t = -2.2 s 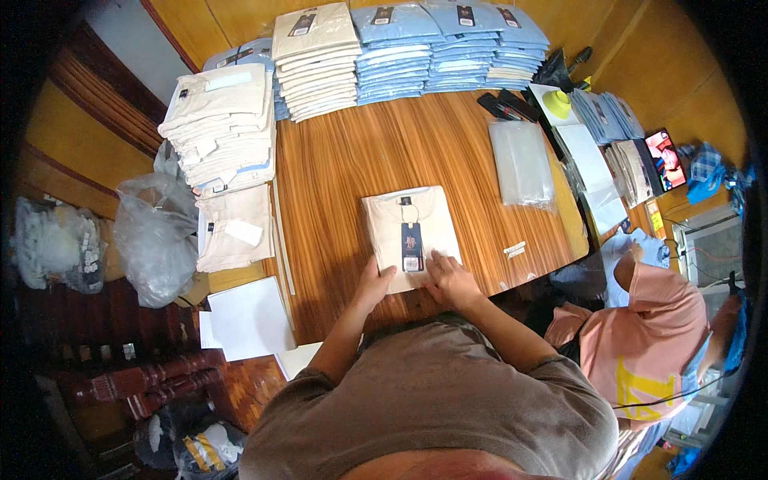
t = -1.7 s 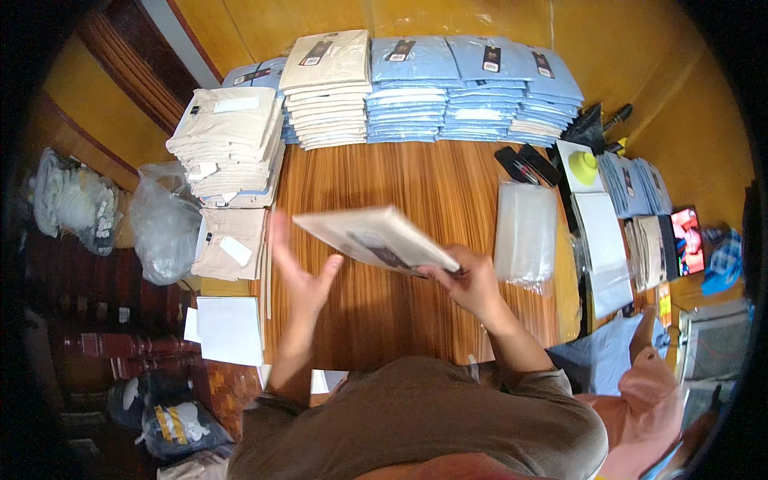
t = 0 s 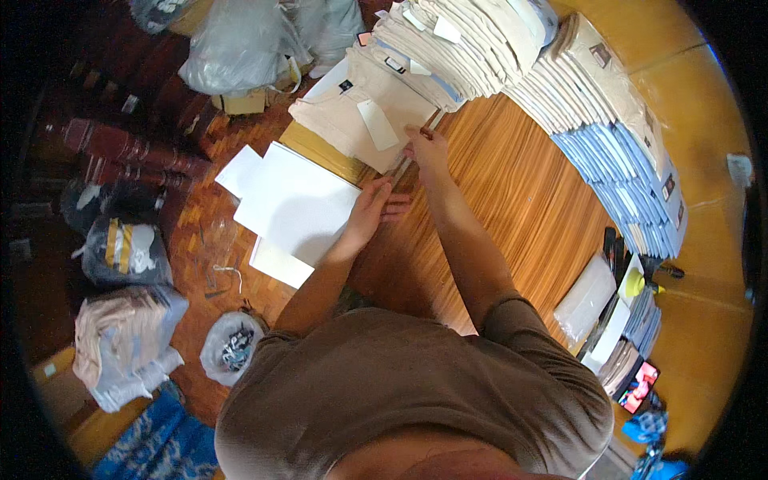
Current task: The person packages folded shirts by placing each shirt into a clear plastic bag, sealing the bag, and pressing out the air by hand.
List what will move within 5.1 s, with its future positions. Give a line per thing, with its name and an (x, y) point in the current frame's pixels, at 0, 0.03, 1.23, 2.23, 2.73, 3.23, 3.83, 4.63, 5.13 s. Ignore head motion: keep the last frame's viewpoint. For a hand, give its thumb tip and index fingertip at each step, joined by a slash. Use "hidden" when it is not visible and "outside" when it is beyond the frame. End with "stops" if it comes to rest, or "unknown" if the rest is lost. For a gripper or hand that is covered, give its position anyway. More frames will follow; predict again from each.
cream folded shirt with tag: (358, 116) (358, 116) (455, 287) (461, 278) (476, 278) stops
clear plastic bag: (584, 300) (584, 300) (584, 300) (584, 300) (584, 300) (585, 301) (591, 308) (554, 345) (530, 276)
left hand: (387, 185)/(395, 183) (384, 180)/(392, 179) (427, 277)/(417, 251) (419, 304)/(418, 286) (422, 291)/(411, 295) (521, 324)/(541, 304) (564, 318)/(585, 310) (540, 335)/(532, 330) (499, 264)/(490, 252)
right hand: (407, 123)/(410, 127) (404, 123)/(406, 127) (486, 288)/(506, 270) (506, 246)/(518, 235) (475, 315)/(473, 320) (562, 318)/(563, 316) (562, 330)/(558, 330) (581, 338)/(579, 332) (537, 290)/(534, 281)

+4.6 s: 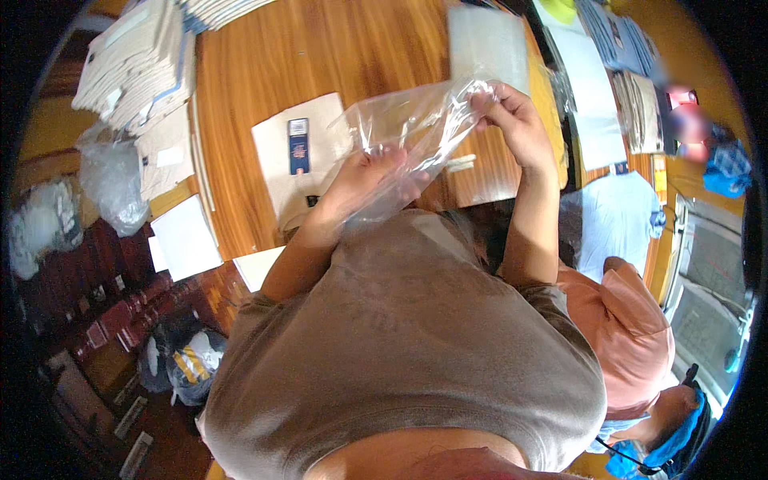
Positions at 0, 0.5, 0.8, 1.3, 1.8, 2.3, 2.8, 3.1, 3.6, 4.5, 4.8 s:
clear plastic bag: (408, 144) (328, 109) (323, 152) (284, 145) (252, 64) (251, 106) (257, 79) (293, 78) (295, 65) (294, 97) (300, 108)
left hand: (398, 148)/(415, 148) (278, 139)/(285, 134) (277, 151)/(286, 151) (277, 151)/(285, 144) (148, 135)/(139, 132) (238, 119)/(261, 105) (246, 117)/(261, 107) (272, 127)/(278, 123) (272, 114)/(267, 112) (270, 167)/(262, 153) (279, 184)/(279, 178)
right hand: (477, 101)/(467, 97) (364, 109)/(368, 104) (357, 135)/(361, 136) (344, 118)/(363, 72) (286, 81)/(292, 75) (300, 117)/(321, 53) (318, 86)/(320, 88) (338, 92)/(342, 96) (339, 84)/(347, 82) (354, 138)/(364, 112) (366, 150)/(369, 143)

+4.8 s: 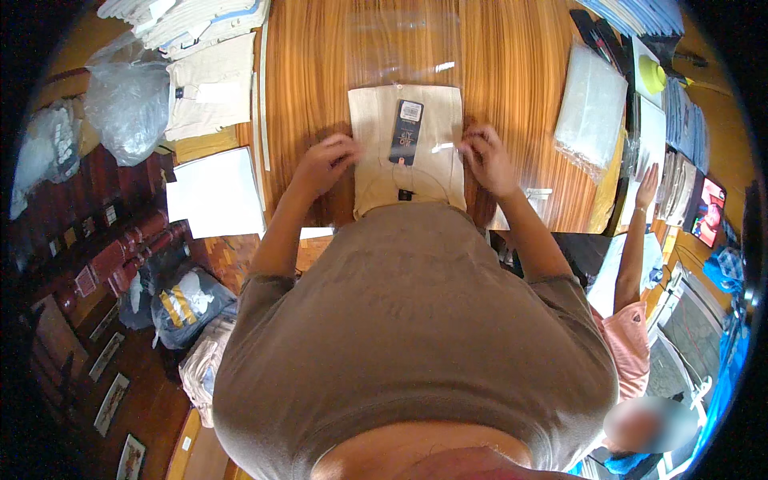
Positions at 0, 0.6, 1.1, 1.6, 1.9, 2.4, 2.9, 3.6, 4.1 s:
cream folded shirt with tag: (407, 148) (388, 112) (381, 116) (397, 146) (400, 178) (384, 139) (397, 88) stops
clear plastic bag: (406, 84) (388, 109) (384, 119) (400, 152) (402, 187) (401, 141) (404, 104) (408, 113) (405, 112)
left hand: (356, 157)/(358, 150) (435, 172)/(430, 161) (439, 233)/(455, 195) (384, 225)/(396, 203) (379, 217)/(391, 215) (438, 140)/(435, 110) (432, 133)/(450, 107) (454, 158)/(470, 142) (435, 145)/(467, 133)
right hand: (460, 150)/(464, 145) (473, 161)/(470, 164) (421, 138)/(420, 154) (429, 225)/(427, 233) (455, 228)/(496, 201) (426, 200)/(420, 202) (463, 176)/(465, 162) (485, 183)/(475, 172) (459, 182)/(454, 170)

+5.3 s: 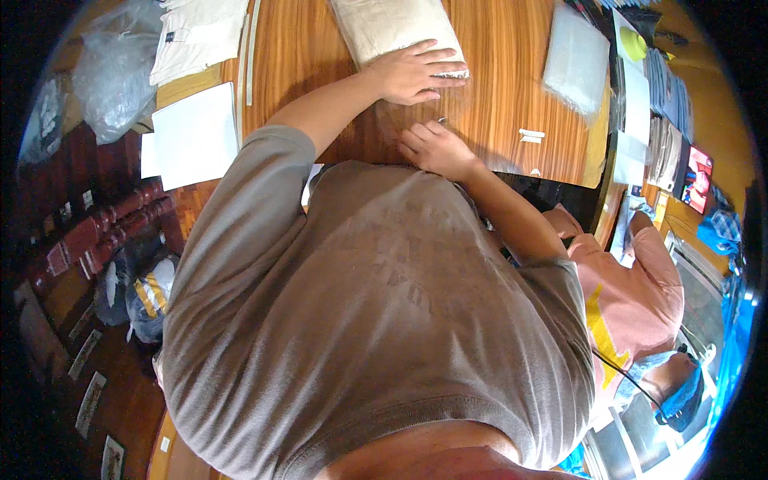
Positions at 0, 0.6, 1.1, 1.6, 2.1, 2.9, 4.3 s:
cream folded shirt with tag: (398, 30) (406, 45) (404, 55) (401, 66) (397, 61) (406, 58) (417, 48)
clear plastic bag: (402, 42) (408, 59) (407, 74) (402, 76) (399, 74) (404, 62) (415, 49)
left hand: (437, 93)/(464, 82) (417, 107)/(437, 79) (369, 161)/(370, 151) (363, 170)/(364, 163) (367, 169)/(369, 144) (350, 73)/(361, 77) (411, 78)/(420, 46)
right hand: (415, 158)/(411, 149) (475, 131)/(471, 109) (474, 134)/(471, 126) (397, 123)/(374, 102) (438, 149)/(408, 109) (463, 69)/(459, 80) (466, 56)/(492, 44)

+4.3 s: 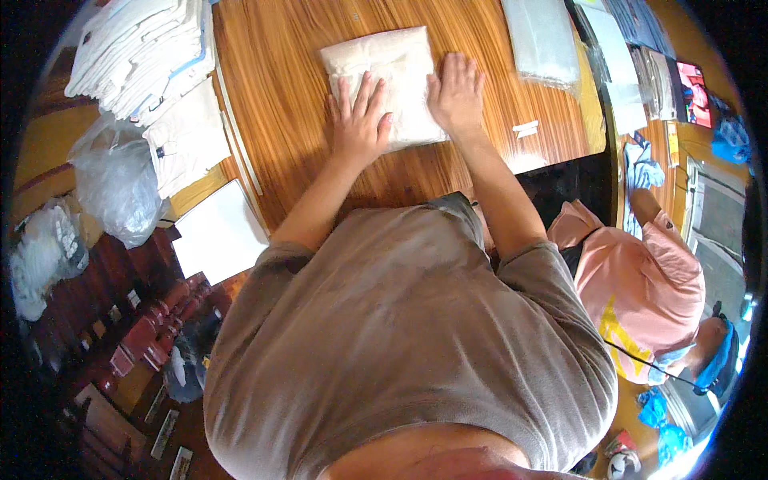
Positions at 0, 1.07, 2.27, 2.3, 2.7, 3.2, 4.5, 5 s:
cream folded shirt with tag: (384, 90) (401, 92) (407, 109) (403, 96) (408, 89) (408, 89) (384, 56) outside
clear plastic bag: (384, 90) (401, 93) (407, 109) (403, 96) (408, 89) (408, 89) (384, 57) outside
left hand: (392, 119)/(387, 86) (400, 102)/(394, 71) (363, 112)/(358, 105) (361, 108)/(355, 99) (344, 98)/(333, 96) (403, 101)/(389, 71) (335, 58)/(313, 64) outside
right hand: (432, 77)/(452, 53) (396, 95)/(401, 64) (446, 98)/(450, 94) (447, 99)/(451, 93) (447, 140)/(442, 111) (403, 85)/(395, 58) (414, 84)/(415, 95) outside

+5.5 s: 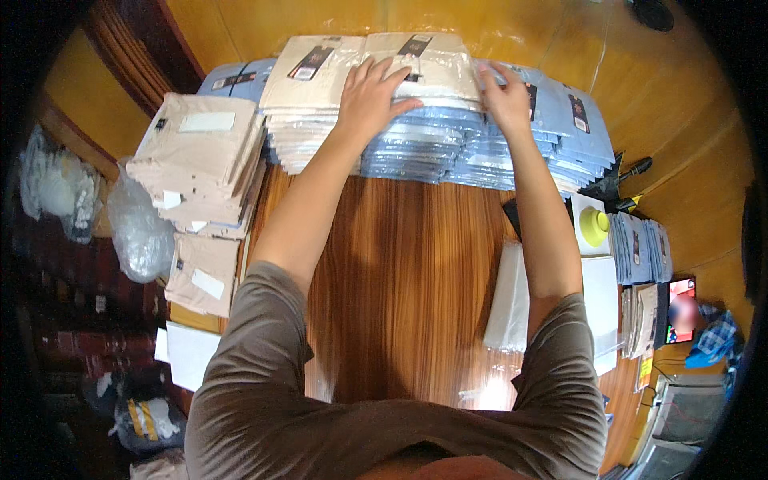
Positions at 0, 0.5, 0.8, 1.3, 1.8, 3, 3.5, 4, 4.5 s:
cream folded shirt with tag: (420, 66) (405, 77) (405, 77) (405, 77) hidden hidden hidden hidden hidden
cream folded shirt with tag: (202, 275) (202, 275) (204, 266) (242, 308) (318, 384) (344, 375) (366, 374) stops
clear plastic bag: (420, 66) (405, 77) (405, 77) (405, 77) hidden hidden hidden hidden hidden
clear plastic bag: (508, 300) (508, 300) (508, 300) (508, 300) (508, 300) (508, 300) (508, 300) (525, 296) (510, 361)
left hand: (421, 106)/(404, 65) (296, 349)/(289, 339) (252, 315)/(259, 305) (225, 305)/(234, 289) (306, 371)/(299, 353) (310, 389)/(311, 391) (321, 378)/(309, 374) (510, 348)/(532, 329) (514, 325)/(533, 302)
right hand: (482, 74)/(491, 70) (288, 306)/(283, 307) (221, 269)/(234, 266) (281, 308)/(289, 303) (370, 386)/(371, 361) (392, 378)/(407, 367) (485, 368)/(479, 368) (521, 322)/(518, 327) (470, 416)/(473, 418)

